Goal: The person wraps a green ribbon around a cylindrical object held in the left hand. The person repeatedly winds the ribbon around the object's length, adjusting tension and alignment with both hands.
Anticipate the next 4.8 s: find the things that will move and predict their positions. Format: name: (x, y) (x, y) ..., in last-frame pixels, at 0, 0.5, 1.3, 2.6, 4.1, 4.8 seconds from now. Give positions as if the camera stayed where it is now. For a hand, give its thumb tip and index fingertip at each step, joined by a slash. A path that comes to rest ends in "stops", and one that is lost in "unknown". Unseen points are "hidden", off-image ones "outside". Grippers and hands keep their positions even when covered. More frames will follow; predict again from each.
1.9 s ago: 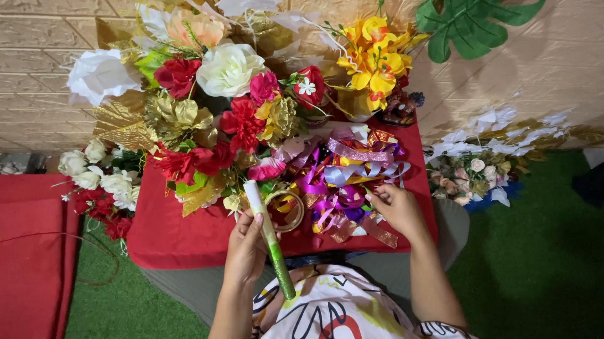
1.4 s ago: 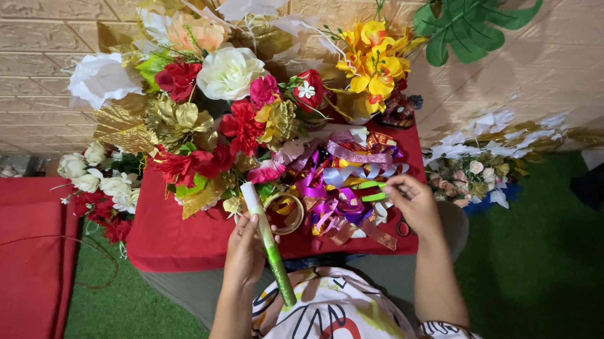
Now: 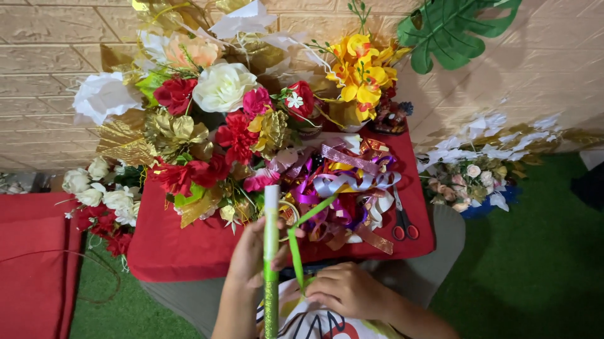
white paper tube partly wrapped in glittery green: (271, 262) (252, 262) (246, 253) (232, 264) (292, 273) (265, 274)
light green ribbon: (293, 232) (288, 238) (293, 235) (271, 231) (302, 217) (320, 238)
left hand: (269, 219)/(282, 229) (238, 220)/(255, 225) (234, 220)/(251, 219) (218, 240)/(239, 241) (302, 256)/(309, 263) (272, 253)/(286, 258)
right hand: (308, 296)/(308, 293) (347, 260)/(343, 257) (353, 223)/(362, 232) (319, 209)/(312, 193) (325, 228)/(320, 239) (371, 210)/(362, 203)

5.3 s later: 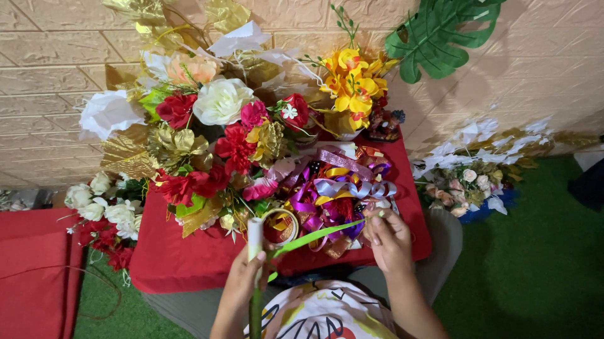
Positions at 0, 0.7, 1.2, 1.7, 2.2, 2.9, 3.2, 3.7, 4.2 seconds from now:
white paper tube partly wrapped in glittery green: (256, 280) (309, 264) (308, 264) (309, 255) (314, 257) (315, 257) (308, 254) (294, 251) (291, 251)
light green ribbon: (304, 241) (348, 254) (344, 253) (339, 243) (342, 243) (345, 244) (335, 242) hidden hidden
left hand: (264, 253)/(274, 249) (335, 251)/(327, 258) (342, 257)/(325, 265) (336, 250)/(331, 252) (339, 253)/(338, 248) (341, 251)/(339, 251) (330, 249)/(330, 250) (318, 243)/(317, 242) (314, 242)/(314, 242)
right hand: (375, 221)/(369, 217) (345, 253)/(344, 255) (348, 247)/(347, 252) (345, 248)/(347, 241) (349, 244)/(351, 246) (354, 241)/(351, 242) (370, 228)/(366, 231) (391, 157)/(386, 163) (376, 126)/(372, 125)

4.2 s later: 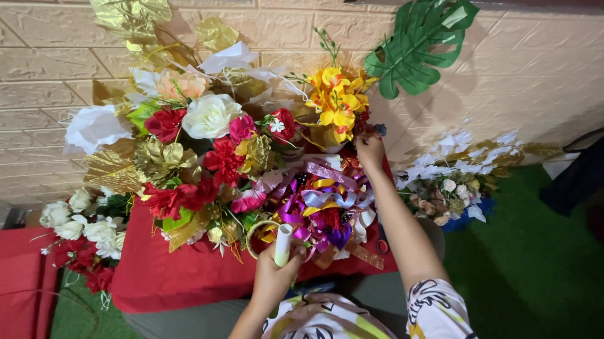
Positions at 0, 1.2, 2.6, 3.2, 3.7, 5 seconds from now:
white paper tube partly wrapped in glittery green: (280, 261) (284, 266) (287, 262) (286, 262) (285, 256) (291, 267)
left hand: (304, 252)/(303, 252) (306, 255)/(306, 256) (309, 254)/(307, 257) (309, 253)/(308, 255) (305, 246)/(307, 248) (313, 246)/(313, 237)
right hand: (360, 138)/(356, 138) (360, 137)/(358, 133) (359, 140)/(357, 142) (361, 138)/(357, 139) (368, 152)/(360, 150) (335, 236)/(336, 235)

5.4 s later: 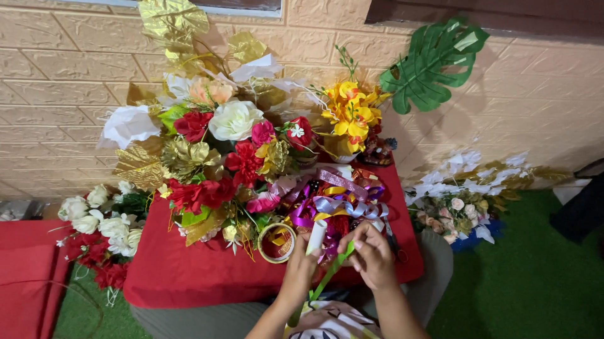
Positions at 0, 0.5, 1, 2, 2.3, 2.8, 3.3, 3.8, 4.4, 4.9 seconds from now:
white paper tube partly wrapped in glittery green: (307, 268) (312, 273) (315, 261) (322, 255) (324, 253) (329, 252) stops
light green ribbon: (330, 271) (335, 268) (336, 264) (347, 277) stops
left hand: (319, 250)/(319, 244) (320, 253)/(324, 259) (324, 249)/(329, 241) (331, 257)/(319, 250) (334, 257)/(330, 241) (335, 257)/(329, 237) (334, 259)/(328, 247) (337, 259)/(334, 241) (337, 259)/(333, 239) (337, 259)/(330, 239)
right hand: (355, 242)/(357, 242) (348, 244)/(344, 239) (349, 239)/(350, 215) (342, 238)/(350, 217) (343, 240)/(350, 219) (342, 241)/(350, 218) (342, 243)/(349, 219) stops

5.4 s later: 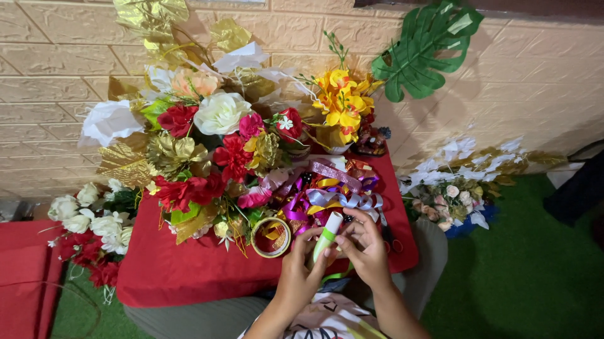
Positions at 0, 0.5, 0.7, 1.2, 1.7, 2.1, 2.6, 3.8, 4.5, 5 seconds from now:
white paper tube partly wrapped in glittery green: (319, 256) (316, 262) (314, 270) (314, 269) (311, 271) (315, 276) (316, 278) (316, 268) (313, 261) (312, 270)
light green ribbon: (340, 274) (345, 273) (345, 273) (331, 242) (345, 272) (353, 262) (350, 272) (332, 250) (335, 251) (344, 253)
left hand: (328, 250)/(323, 232) (326, 248)/(323, 232) (325, 249)/(324, 233) (327, 249)/(323, 235) (318, 247)/(320, 232) (322, 248)/(328, 240) (330, 255)/(330, 246) (330, 258)/(331, 257) (320, 245)/(328, 259) (319, 246)/(326, 262)
right hand: (338, 237)/(343, 211) (343, 239)/(349, 212) (341, 238)/(347, 213) (341, 242)/(345, 217) (341, 242)/(344, 221) (356, 235)/(355, 218) (343, 243)/(344, 222) (336, 246)/(346, 225) (334, 250)/(342, 229) (330, 250)/(332, 247)

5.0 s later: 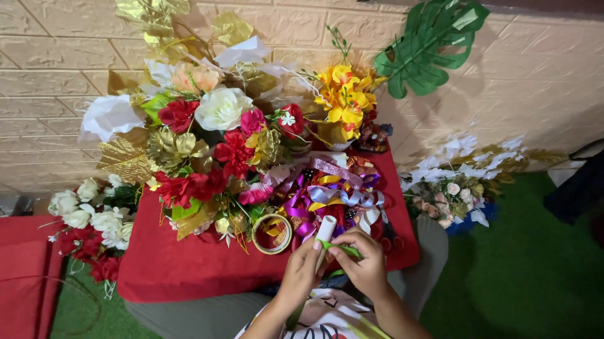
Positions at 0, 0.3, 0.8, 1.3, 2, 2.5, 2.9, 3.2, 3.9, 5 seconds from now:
white paper tube partly wrapped in glittery green: (312, 267) (312, 268) (312, 271) (314, 274) (315, 276) (314, 275) (314, 272) (314, 273) (315, 272) (327, 270)
left hand: (320, 243)/(327, 259) (319, 244)/(329, 260) (318, 244)/(330, 259) (318, 244)/(330, 265) (319, 244)/(331, 267) (322, 245)/(332, 265) (323, 245)/(331, 260) (324, 245)/(332, 259) (325, 245)/(333, 258) (336, 257)/(347, 271)
right hand: (331, 247)/(333, 244) (331, 251)/(333, 247) (332, 248)/(332, 246) (335, 247)/(336, 248) (341, 256)/(341, 255) (343, 254)/(342, 255) (332, 250)/(332, 250) (332, 250)/(333, 254) (336, 248)/(335, 251) (341, 253)/(339, 247)

